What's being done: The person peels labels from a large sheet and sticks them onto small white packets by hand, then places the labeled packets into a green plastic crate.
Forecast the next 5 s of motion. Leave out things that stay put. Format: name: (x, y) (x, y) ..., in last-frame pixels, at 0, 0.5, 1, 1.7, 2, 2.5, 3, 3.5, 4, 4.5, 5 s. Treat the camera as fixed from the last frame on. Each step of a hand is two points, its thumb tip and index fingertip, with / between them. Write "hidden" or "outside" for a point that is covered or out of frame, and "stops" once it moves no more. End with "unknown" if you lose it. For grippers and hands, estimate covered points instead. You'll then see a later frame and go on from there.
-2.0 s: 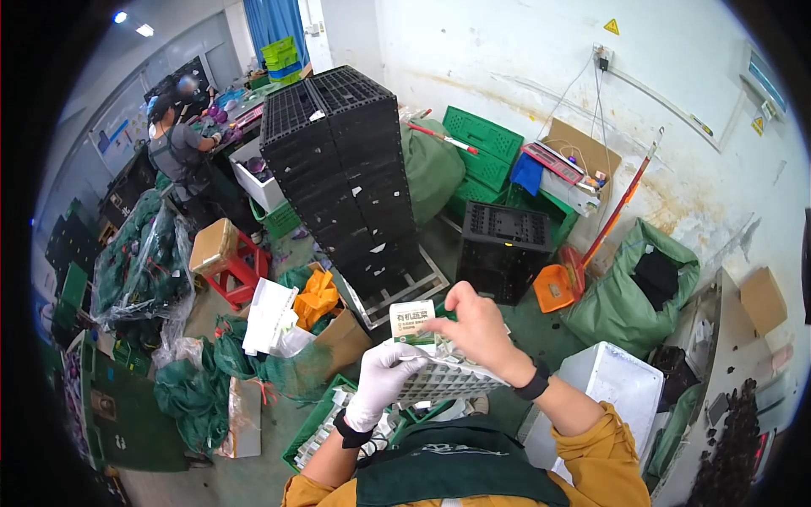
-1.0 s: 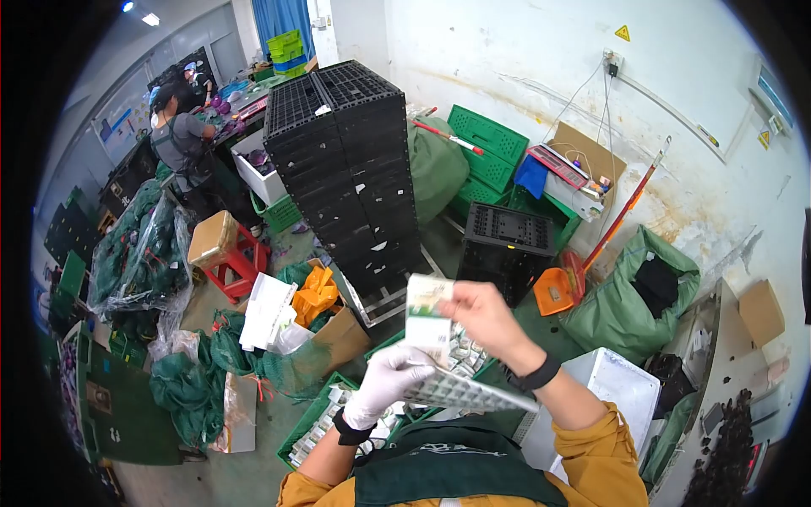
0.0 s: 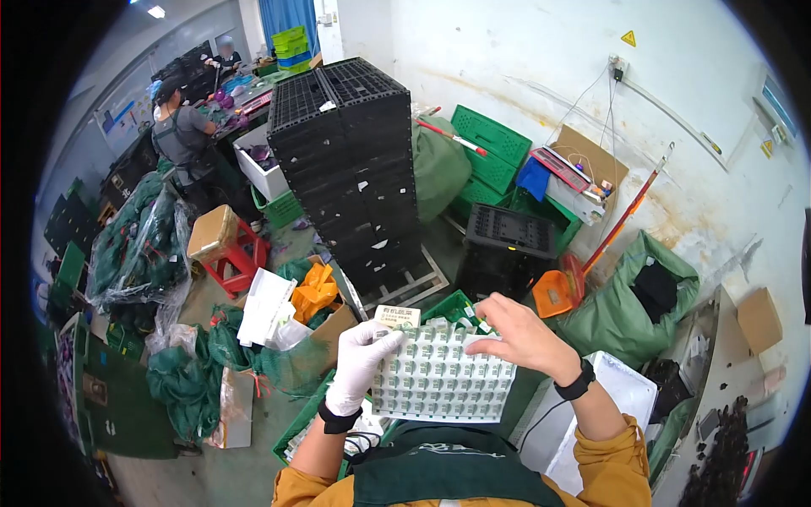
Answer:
large sheet of small green stickers: (442, 375) (446, 387) (458, 392) (451, 388) (450, 397) (453, 390) (445, 379) (444, 384) (436, 387) (446, 371) (445, 371)
strip of white and green printed packet labels: (397, 318) (411, 316) (441, 313) (430, 325) (423, 338) (439, 313) (413, 326) (414, 328) (411, 321) (418, 319) (414, 325)
left hand: (399, 336)/(397, 343) (413, 335)/(410, 340) (435, 370)/(431, 370) (435, 372)/(430, 370) (427, 369)/(426, 369) (437, 373)/(434, 374) (424, 360)/(419, 360) (423, 362)/(417, 363) (421, 356)/(414, 354) (427, 358)/(424, 350) (425, 363)/(418, 359)
right hand: (472, 348)/(481, 323) (440, 362)/(439, 355) (451, 300)/(443, 299) (442, 329)/(428, 317) (441, 331)/(450, 332) (448, 288)/(448, 290) (437, 332)/(448, 321) (428, 333)/(437, 321) (416, 355)/(422, 336) (433, 335)/(431, 324) (422, 333)/(432, 334)

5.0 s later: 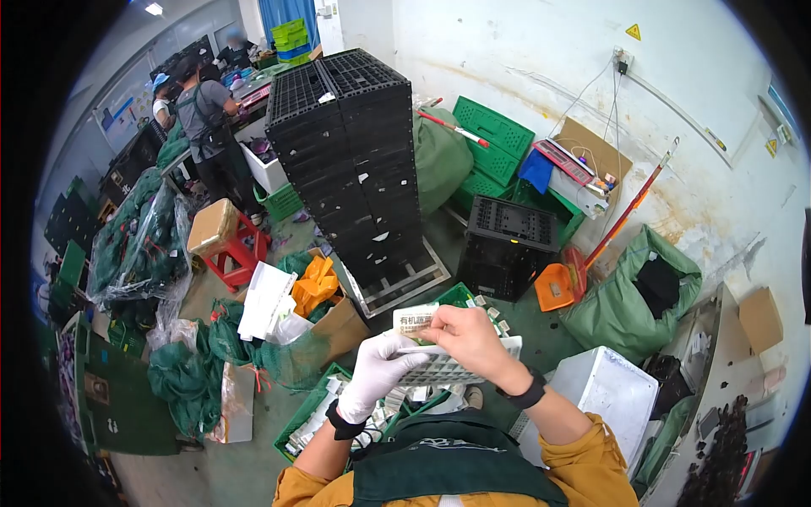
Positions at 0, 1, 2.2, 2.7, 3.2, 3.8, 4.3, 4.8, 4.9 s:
large sheet of small green stickers: (446, 369) (447, 373) (436, 351) (437, 362) (451, 379) (452, 389) (463, 401) (462, 396) (467, 415)
strip of white and green printed packet labels: (414, 322) (411, 326) (369, 306) (384, 303) (414, 315) (420, 324) (433, 331) (425, 326) (441, 318)
left hand: (425, 360)/(419, 357) (425, 362)/(423, 358) (372, 323)/(374, 316) (385, 317)/(384, 319) (417, 350)/(415, 346) (426, 362)/(425, 361) (432, 368)/(432, 367) (432, 370)/(432, 368) (437, 377)/(435, 374)
right hand: (423, 330)/(433, 331) (433, 317)/(457, 296) (494, 320)/(502, 321) (474, 333)/(491, 319) (458, 326)/(472, 327) (437, 326)/(455, 326) (460, 307)/(467, 313) (434, 329)/(436, 337) (454, 294)/(450, 302)

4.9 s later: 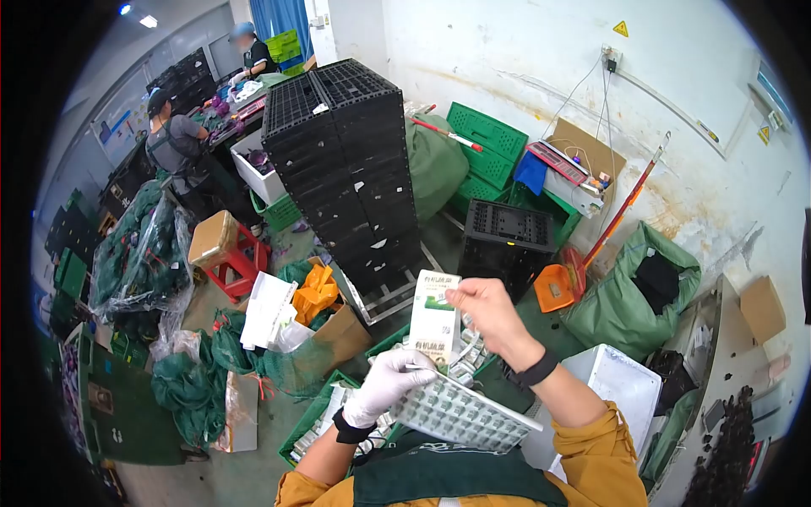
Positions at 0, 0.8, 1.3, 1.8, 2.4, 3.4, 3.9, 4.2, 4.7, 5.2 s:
large sheet of small green stickers: (464, 413) (450, 400) (461, 401) (451, 381) (433, 370) (454, 396) (444, 380) (459, 402) (443, 371) (444, 379)
strip of white and green printed packet labels: (435, 318) (419, 324) (435, 309) (408, 325) (381, 318) (425, 314) (409, 325) (436, 315) (414, 322) (411, 321)
left hand: (433, 376)/(431, 373) (422, 369)/(422, 366) (424, 365)/(422, 364) (416, 359)/(414, 356) (385, 333)/(385, 341) (430, 364)/(426, 359) (418, 360)/(415, 357) (429, 371)/(426, 372) (420, 358)/(417, 358) (422, 360)/(419, 361)
right hand: (446, 294)/(443, 302) (429, 317)/(429, 325) (457, 271)/(457, 285) (429, 327)/(451, 313) (462, 349)/(466, 331) (433, 319)/(428, 310) (440, 315)/(458, 316) (451, 295)/(447, 297) (423, 335)/(427, 333) (420, 332)/(426, 303)

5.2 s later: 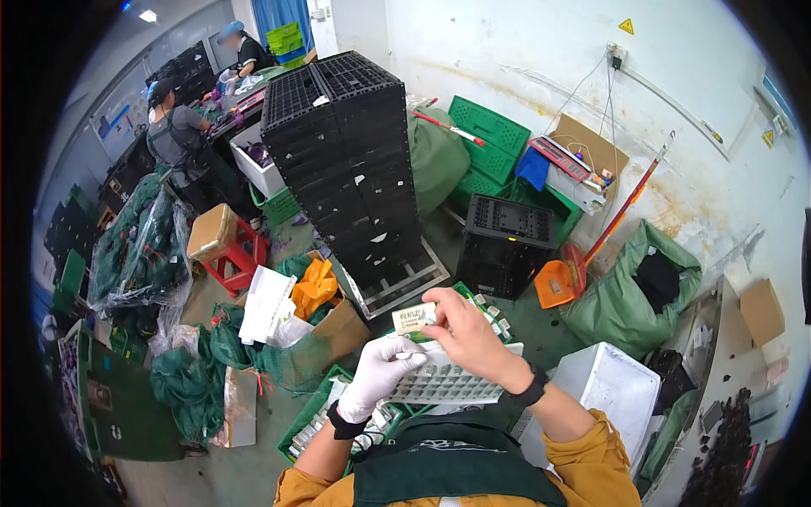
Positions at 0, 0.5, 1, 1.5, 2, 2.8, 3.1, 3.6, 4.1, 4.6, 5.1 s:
large sheet of small green stickers: (446, 379) (454, 399) (445, 385) (447, 385) (435, 383) (440, 372) (447, 381) (446, 384) (441, 377) (446, 383) (446, 367)
strip of white and green printed packet labels: (413, 319) (441, 318) (418, 320) (434, 319) (408, 327) (405, 331) (426, 323) (419, 328) (424, 329) (417, 330) (404, 323)
left hand: (424, 359)/(421, 360) (436, 379)/(435, 376) (424, 362)/(420, 360) (430, 361)/(429, 363) (428, 352)/(424, 345) (416, 367)/(420, 364) (422, 376)/(420, 372) (425, 371)/(421, 367) (426, 377)/(424, 374) (426, 368)/(423, 367) (411, 356)/(409, 353)
right hand: (422, 332)/(429, 302) (455, 281)/(456, 295) (437, 309)/(456, 301) (449, 284)/(450, 303) (425, 351)/(422, 339) (432, 313)/(439, 326) (445, 296)/(449, 303) (442, 308)/(449, 314) (428, 316)/(432, 335) (433, 329)/(440, 310) (475, 290)/(490, 278)

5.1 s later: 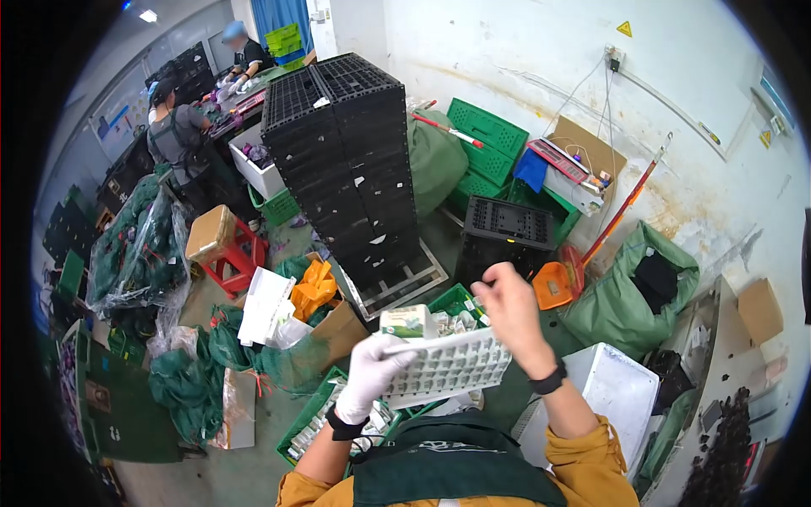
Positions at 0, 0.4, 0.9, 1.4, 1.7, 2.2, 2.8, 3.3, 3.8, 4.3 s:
large sheet of small green stickers: (447, 366) (442, 353) (449, 356) (438, 360) (439, 358) (444, 370) (450, 379) (463, 405) (450, 382) (441, 383)
strip of white and green printed packet labels: (405, 323) (383, 313) (387, 322) (387, 317) (396, 315) (404, 315) (415, 326) (441, 315) (412, 322) (403, 322)
left hand: (412, 356)/(410, 353) (384, 332)/(384, 324) (386, 339)/(386, 334) (375, 328)/(379, 326) (385, 326)/(388, 327) (403, 345)/(403, 342) (427, 363)/(425, 362) (430, 375)/(430, 372) (423, 359)/(423, 357) (416, 360)/(416, 359)
right hand: (476, 290)/(491, 279) (492, 334)/(496, 306) (501, 325)/(508, 321) (497, 332)/(512, 328) (476, 341)/(495, 319) (479, 311)/(487, 308) (427, 334)/(438, 334) (453, 286)/(450, 288) (421, 335)/(429, 335) (416, 331)/(422, 308)

